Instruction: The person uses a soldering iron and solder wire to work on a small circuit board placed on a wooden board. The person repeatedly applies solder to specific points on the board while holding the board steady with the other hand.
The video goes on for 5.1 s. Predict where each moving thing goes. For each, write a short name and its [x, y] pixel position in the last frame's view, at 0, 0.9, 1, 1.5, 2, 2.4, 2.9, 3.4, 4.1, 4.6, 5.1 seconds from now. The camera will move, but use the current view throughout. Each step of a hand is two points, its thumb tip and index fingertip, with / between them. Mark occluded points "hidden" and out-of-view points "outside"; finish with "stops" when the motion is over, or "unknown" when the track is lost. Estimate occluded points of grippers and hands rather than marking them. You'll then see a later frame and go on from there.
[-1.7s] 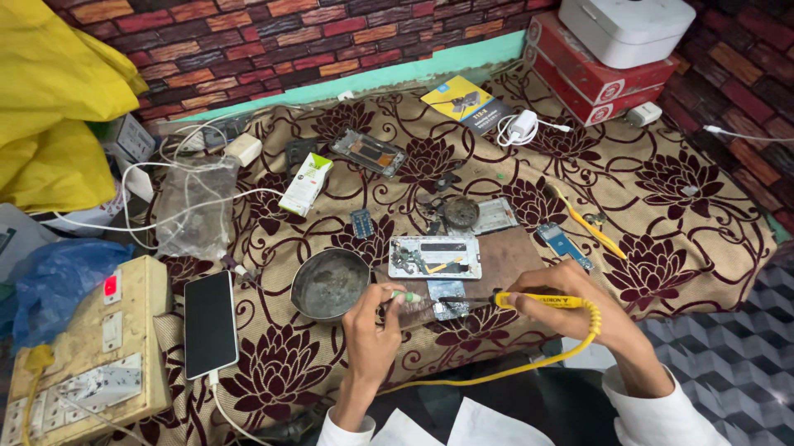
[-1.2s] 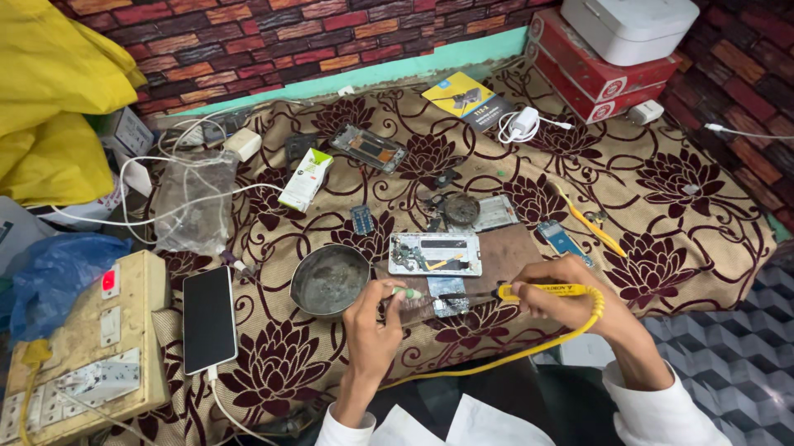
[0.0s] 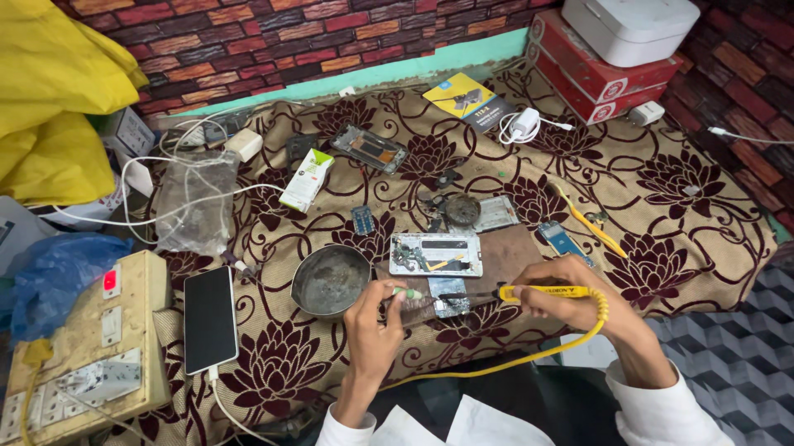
right hand: [520, 295]/[521, 306] [518, 291]/[521, 306] [519, 288]/[519, 302] [519, 306]/[511, 298] [521, 299]/[515, 295] [523, 305]/[514, 298] [526, 303]/[513, 297] [527, 302]/[518, 288] [526, 306]/[512, 295] [517, 298]/[509, 295] [521, 311]/[512, 299]

